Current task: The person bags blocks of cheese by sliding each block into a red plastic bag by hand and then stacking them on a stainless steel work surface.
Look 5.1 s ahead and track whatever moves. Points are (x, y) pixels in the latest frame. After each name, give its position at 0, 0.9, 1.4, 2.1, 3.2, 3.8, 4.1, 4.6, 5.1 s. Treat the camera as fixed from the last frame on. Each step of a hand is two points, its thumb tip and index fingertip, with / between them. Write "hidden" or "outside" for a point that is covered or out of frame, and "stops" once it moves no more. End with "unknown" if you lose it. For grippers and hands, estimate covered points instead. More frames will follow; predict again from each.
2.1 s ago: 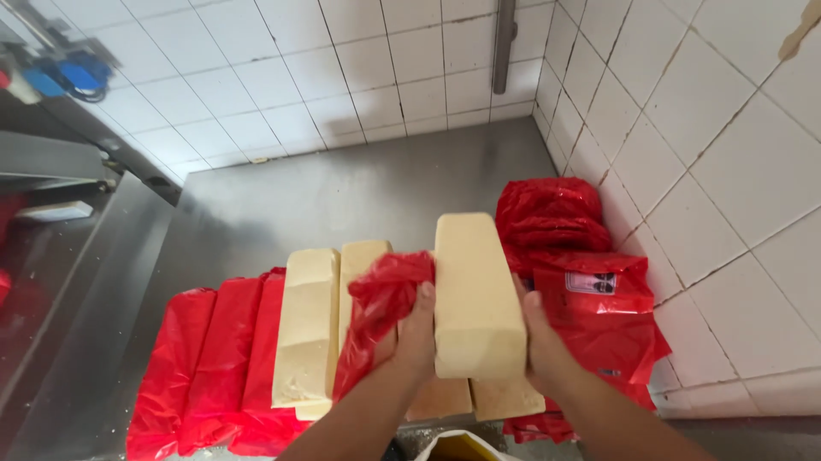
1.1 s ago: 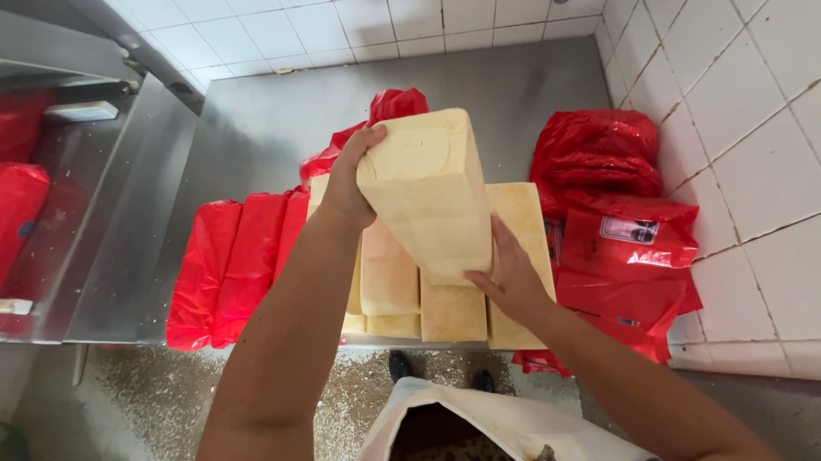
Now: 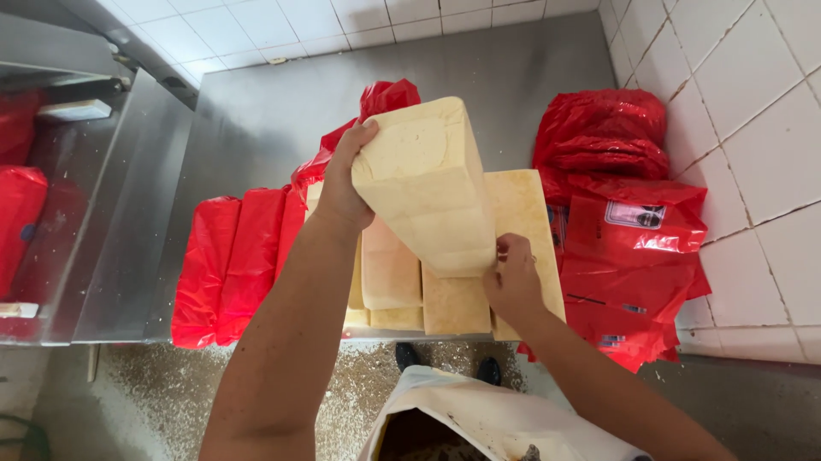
pale yellow cheese block: (430, 187) (411, 212) (497, 230) (482, 241) hidden hidden hidden hidden hidden
red plastic bag: (366, 118) (364, 123) (464, 104) (506, 161) (503, 176) (132, 209) (5, 243) (50, 246) (83, 247)
left hand: (381, 130)/(389, 113) (347, 167)/(378, 147) (474, 217)/(483, 143) (452, 244)/(433, 229) (468, 257)/(434, 159) (192, 253)/(210, 217) (74, 264)/(113, 255) (113, 258)/(135, 256) (166, 260)/(138, 263)
right hand: (494, 276)/(501, 243) (557, 303)/(539, 272) (532, 124)/(545, 112) (533, 237)/(549, 214) (491, 248)/(506, 204) (252, 270)/(267, 234) (111, 287)/(144, 275) (115, 249)/(113, 243) (130, 258)/(151, 250)

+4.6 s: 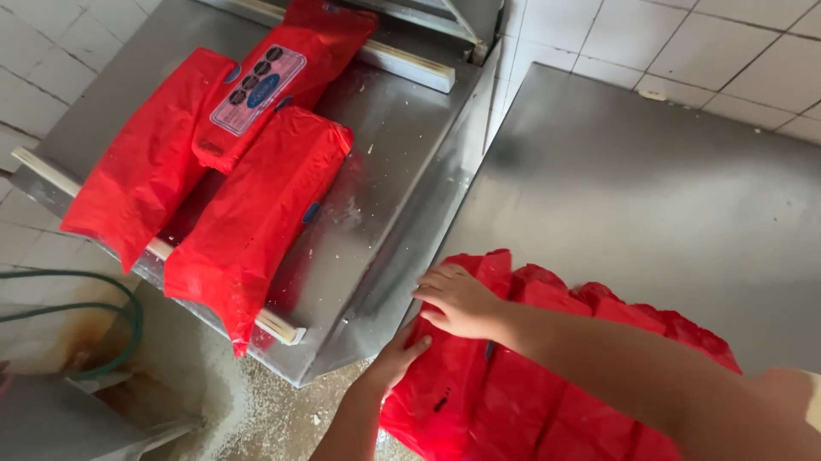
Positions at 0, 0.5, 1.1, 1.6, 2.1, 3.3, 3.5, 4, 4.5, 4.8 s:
red plastic bag: (443, 359) (441, 347) (449, 343) (453, 343) (463, 337) (467, 351) stops
left hand: (431, 334)/(428, 317) (474, 352)/(413, 314) (451, 344)/(426, 331) (472, 349)/(432, 337) (468, 346)/(426, 332) outside outside outside outside outside
right hand: (426, 313)/(420, 297) (406, 303)/(434, 305) (427, 300)/(453, 306) (434, 310)/(457, 315) (498, 385)/(482, 350) outside outside outside outside outside

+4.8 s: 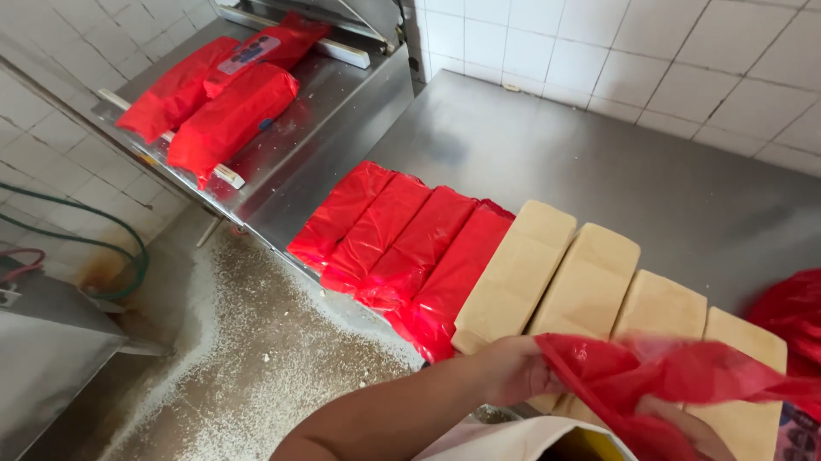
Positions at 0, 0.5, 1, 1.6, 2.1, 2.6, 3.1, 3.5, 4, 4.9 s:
pale yellow cheese block: (516, 273) (516, 273) (516, 273) (520, 292) (547, 312) (545, 297) (550, 304) (547, 295) (540, 285) (530, 298)
red plastic bag: (661, 384) (389, 276) (412, 270) (437, 282) (445, 297) (430, 290) (431, 284) (441, 274) (444, 269) (255, 202)
left hand: (563, 360)/(583, 355) (441, 303)/(453, 298) (457, 315)/(446, 309) (497, 296)/(486, 285) (516, 305)/(509, 297) (493, 309)/(479, 310) (492, 313)/(475, 316) (499, 313)/(492, 326) (499, 311)/(484, 323) (310, 228)/(289, 222)
right hand: (646, 411)/(627, 398) (558, 429)/(544, 423) (519, 365)/(508, 362) (513, 208)/(510, 223) (541, 231)/(535, 241) (516, 212)/(514, 230) (523, 226)/(520, 242) (532, 227)/(529, 248) (530, 217)/(531, 234) (321, 206)/(327, 200)

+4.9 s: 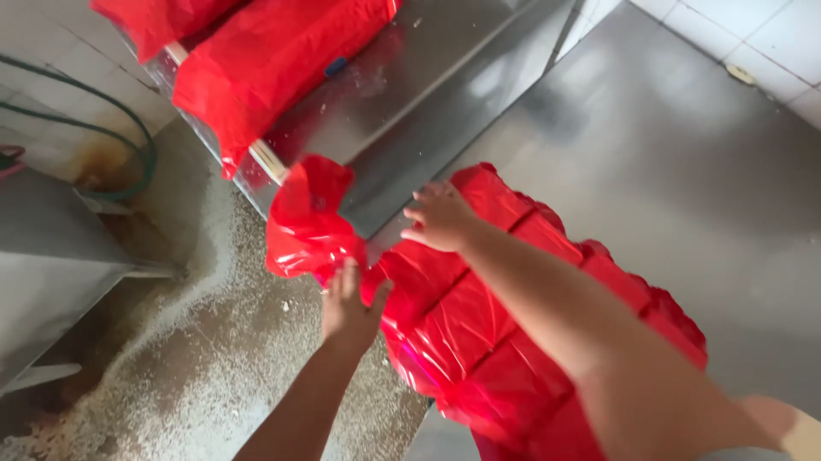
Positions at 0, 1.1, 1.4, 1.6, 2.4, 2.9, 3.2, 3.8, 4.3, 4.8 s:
red plastic bag: (436, 243) (450, 259) stops
pale yellow cheese block: (785, 429) (785, 429) (785, 429) (785, 429) (785, 429) (785, 429) (785, 429) outside outside outside
red plastic bag: (310, 224) (374, 244) (472, 316) (589, 360) (513, 433) (508, 402) (545, 391) (609, 391) (666, 452) outside
left hand: (390, 283)/(359, 261) (396, 290)/(372, 275) (521, 361)/(523, 343) (588, 404)/(590, 397) outside outside/(525, 459) outside/(586, 447) outside outside outside
right hand: (405, 232)/(412, 214) (467, 393)/(461, 361) outside outside outside outside outside outside outside outside

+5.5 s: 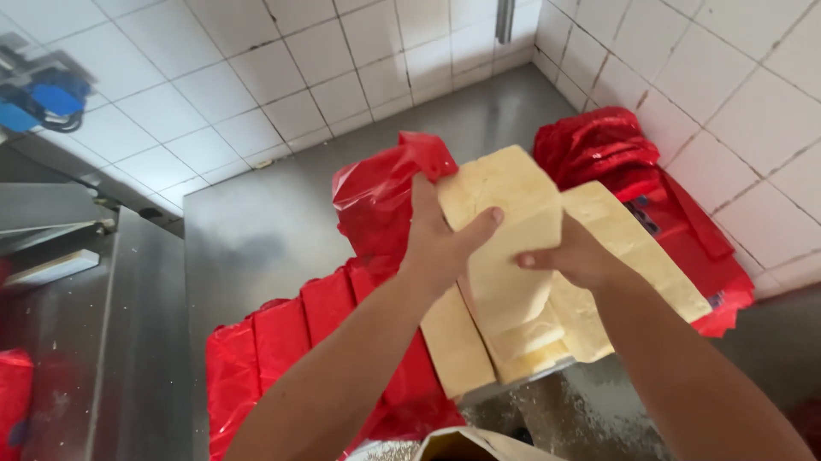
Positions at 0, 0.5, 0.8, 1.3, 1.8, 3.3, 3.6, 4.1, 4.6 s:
pale yellow cheese block: (505, 237) (518, 237) (511, 240) (521, 241) (458, 280) (556, 294) (543, 291) (527, 295) (515, 308)
red plastic bag: (385, 195) (423, 192) (413, 193) (414, 206) (382, 216) (563, 177) (548, 198) (534, 207) (515, 224)
left hand: (498, 218)/(451, 174) (512, 179)/(473, 162) (502, 191)/(466, 171) (515, 207)/(474, 182) (406, 281)/(381, 229) (558, 279)/(533, 258) (529, 295)/(508, 256) (502, 309)/(483, 291) (483, 341)/(475, 325)
right hand: (511, 265)/(511, 209) (558, 323)/(559, 257) (556, 270)/(547, 258) (559, 275)/(554, 270) (659, 431)/(623, 404) (628, 244)/(637, 217) (607, 287)/(621, 249) (586, 249)/(587, 243) (551, 292)/(555, 284)

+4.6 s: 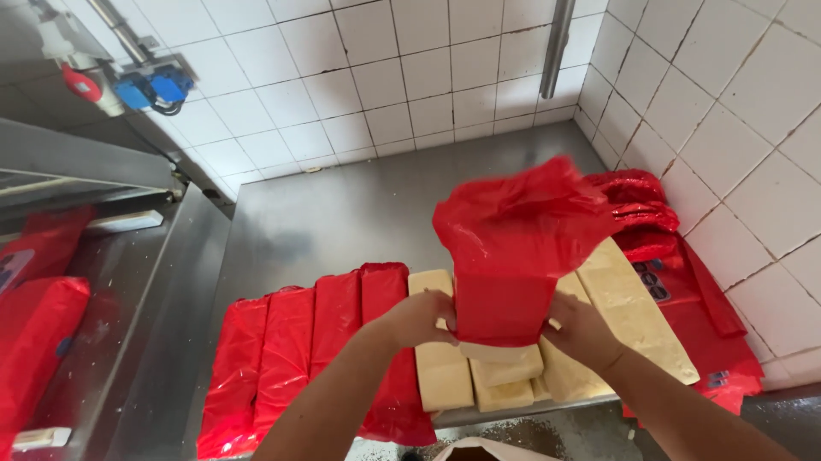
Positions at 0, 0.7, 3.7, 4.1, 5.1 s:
red plastic bag: (513, 256) (502, 283) (248, 326) stops
red plastic bag: hidden hidden (710, 375) (694, 381) (668, 340)
left hand: (457, 351)/(454, 336) (504, 292)/(479, 241) unknown
right hand: (534, 324)/(538, 317) (517, 219)/(514, 208) (734, 391)/(726, 383) (698, 345)/(695, 347) (667, 403)/(657, 340)

